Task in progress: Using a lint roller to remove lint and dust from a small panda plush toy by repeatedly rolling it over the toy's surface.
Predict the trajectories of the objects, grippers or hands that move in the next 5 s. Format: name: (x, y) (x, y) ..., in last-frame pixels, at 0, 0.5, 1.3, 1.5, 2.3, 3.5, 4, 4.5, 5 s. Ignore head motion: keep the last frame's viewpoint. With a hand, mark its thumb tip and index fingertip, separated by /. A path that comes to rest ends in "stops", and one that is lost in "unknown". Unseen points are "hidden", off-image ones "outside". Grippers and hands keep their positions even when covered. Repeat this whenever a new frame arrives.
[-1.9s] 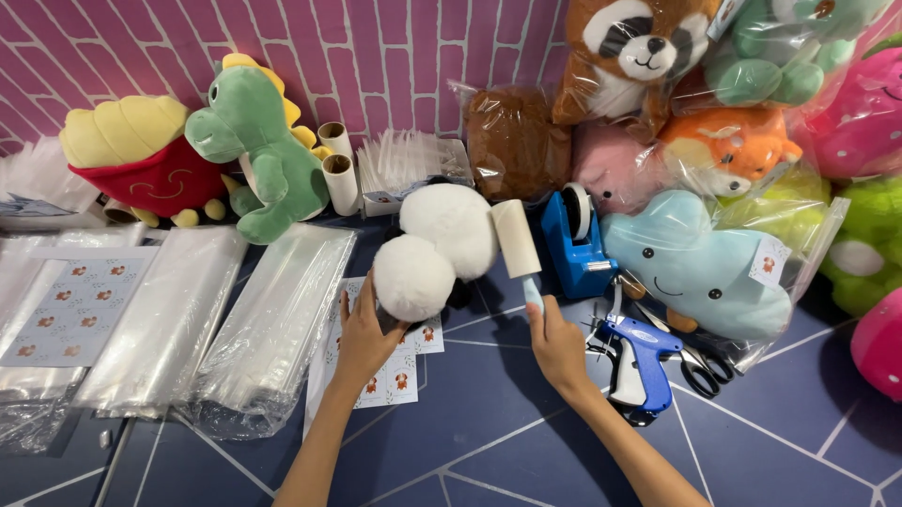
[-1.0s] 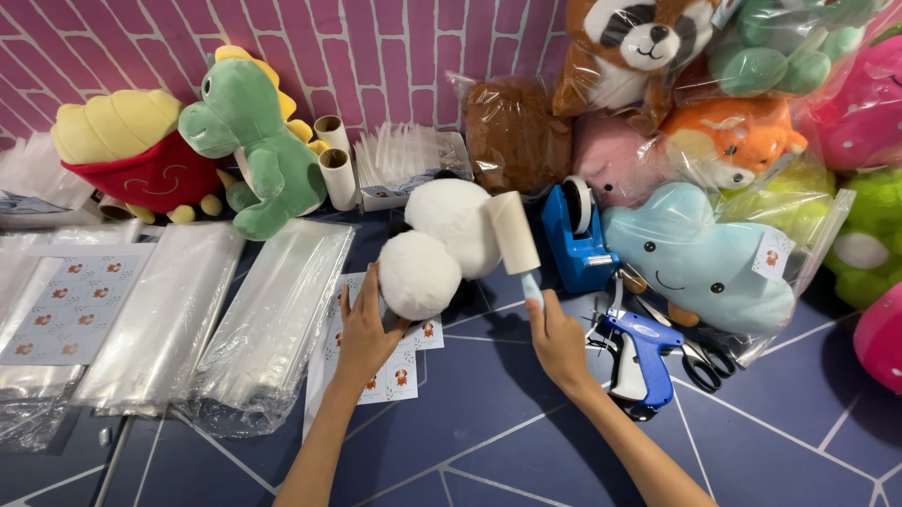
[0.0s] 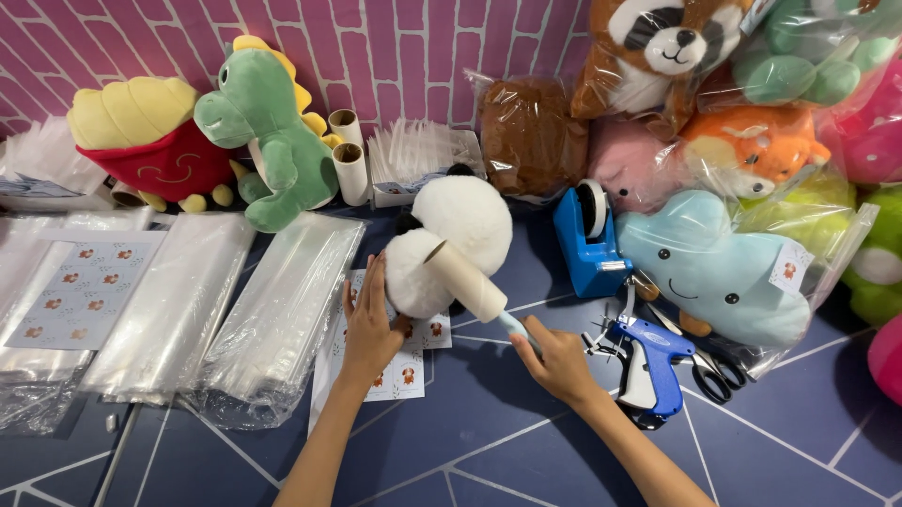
lint roller with light blue handle: (474, 289) (458, 312) (455, 313) (489, 270) (514, 252) (532, 245) (525, 248) (536, 244) (519, 251)
right hand: (513, 338)/(519, 332) (506, 350)/(512, 342) (505, 349)/(509, 340) (522, 323)/(528, 317) (533, 310)/(540, 307) (544, 303)/(543, 314) (542, 306)/(542, 313) (553, 300)/(544, 310) (539, 309)/(539, 318)

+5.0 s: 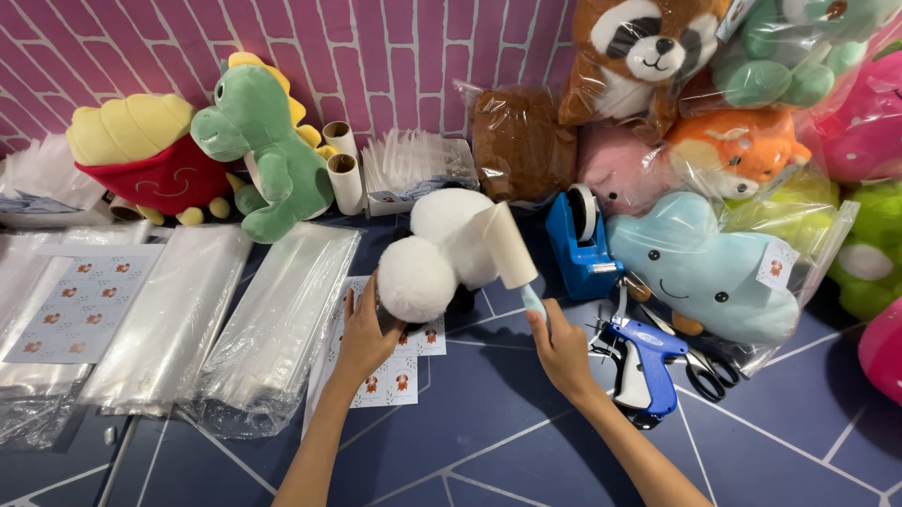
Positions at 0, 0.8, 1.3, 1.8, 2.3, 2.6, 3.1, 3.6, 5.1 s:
lint roller with light blue handle: (512, 255) (488, 271) (482, 274) (479, 272) (487, 264) (510, 253) (502, 256) (526, 249) (508, 266)
right hand: (532, 312)/(533, 321) (518, 326)/(523, 318) (515, 327)/(522, 316) (510, 324)/(523, 320) (513, 320)/(526, 318) (528, 313)/(534, 318) (521, 312)/(531, 315) (537, 304)/(538, 316) (534, 319)/(532, 316)

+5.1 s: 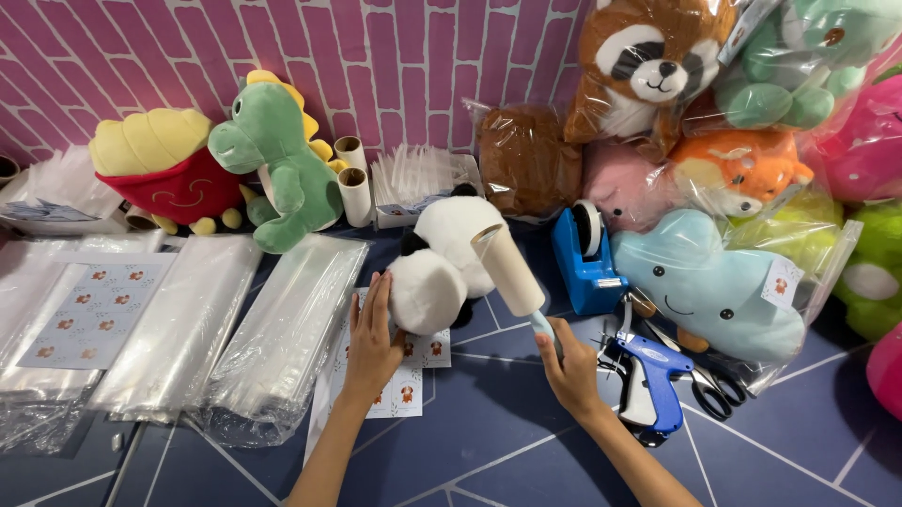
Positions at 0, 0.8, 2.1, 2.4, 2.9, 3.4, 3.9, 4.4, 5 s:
lint roller with light blue handle: (514, 280) (476, 303) (486, 288) (532, 264) (482, 295) (527, 263) (527, 262) (507, 273) (498, 278)
right hand: (540, 333)/(538, 330) (517, 345)/(522, 331) (522, 337)/(527, 325) (548, 321)/(542, 321) (522, 343)/(523, 326) (547, 318)/(541, 324) (545, 321)/(541, 324) (533, 330)/(535, 330) (529, 333)/(530, 329)

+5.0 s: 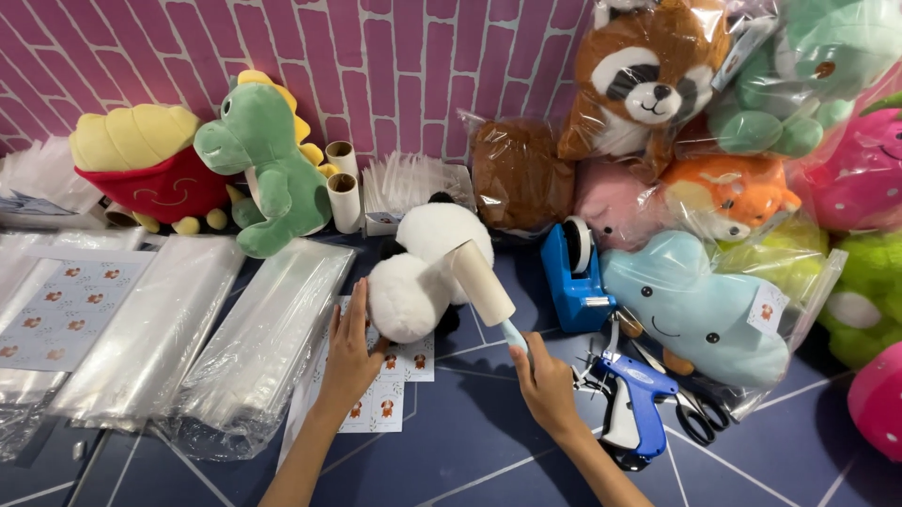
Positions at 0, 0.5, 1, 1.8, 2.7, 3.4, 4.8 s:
lint roller with light blue handle: (486, 293) (468, 306) (476, 305) (464, 319) (477, 306) (470, 311) (497, 291)
left hand: (384, 344)/(363, 284) (375, 348)/(366, 283) (377, 349)/(367, 282) (374, 350)/(365, 278) (387, 342)/(366, 277) (388, 342)/(367, 278) (413, 343)/(363, 280)
right hand: (515, 351)/(516, 346) (506, 353)/(504, 348) (513, 353)/(509, 346) (501, 365)/(508, 362) (510, 358)/(511, 351) (505, 360)/(509, 361) (523, 349)/(512, 348)

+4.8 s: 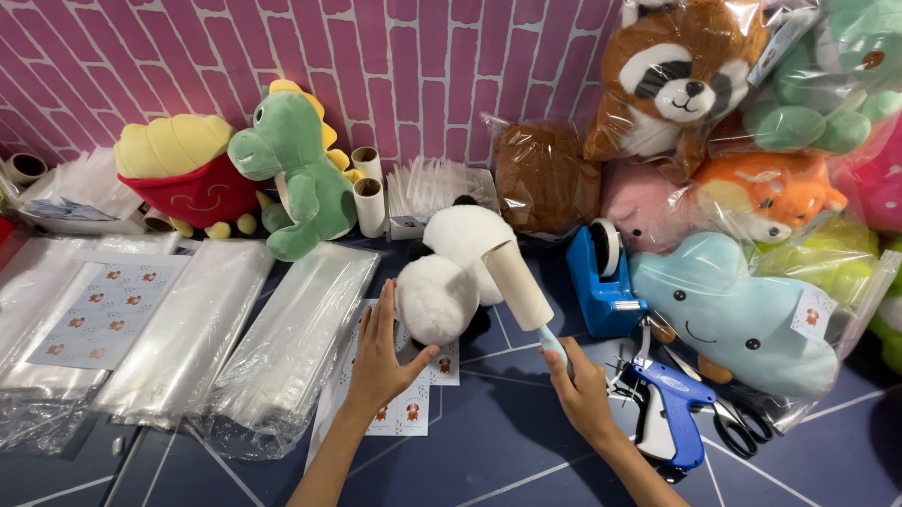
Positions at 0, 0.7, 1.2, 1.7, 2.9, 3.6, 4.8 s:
lint roller with light blue handle: (523, 296) (498, 326) (487, 342) (491, 335) (537, 301) (563, 290) (515, 322)
white and black panda plush toy: (454, 275) (469, 285) (467, 280) (468, 281) (468, 282) (471, 281) (475, 286)
left hand: (438, 347)/(389, 284) (437, 342)/(404, 289) (438, 329)/(400, 283) (436, 333)/(401, 284) (439, 340)/(406, 285) (440, 341)/(406, 285) (444, 345)/(414, 287)
right hand: (550, 355)/(539, 355) (538, 378)/(534, 360) (531, 388)/(537, 373) (531, 385)/(539, 371) (558, 362)/(558, 355) (575, 353)/(565, 349) (549, 376)/(545, 367)

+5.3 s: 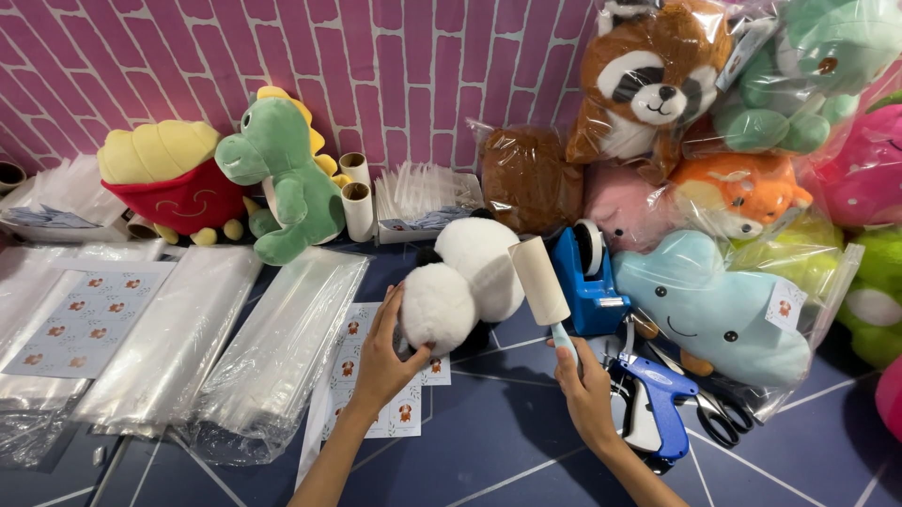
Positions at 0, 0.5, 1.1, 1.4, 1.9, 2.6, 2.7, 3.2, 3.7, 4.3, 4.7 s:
lint roller with light blue handle: (543, 292) (540, 295) (539, 294) (539, 296) (521, 305) (476, 345) (483, 333) (485, 335) (485, 327) (474, 344) (525, 297)
right hand: (562, 350)/(547, 344) (559, 351)/(545, 344) (559, 351)/(546, 347) (559, 351)/(546, 347) (548, 361)/(538, 353) (524, 387)/(521, 373) (527, 378)/(526, 368) (529, 381)/(525, 370) (523, 378)/(519, 365) (520, 388)/(513, 375) (547, 357)/(535, 349)

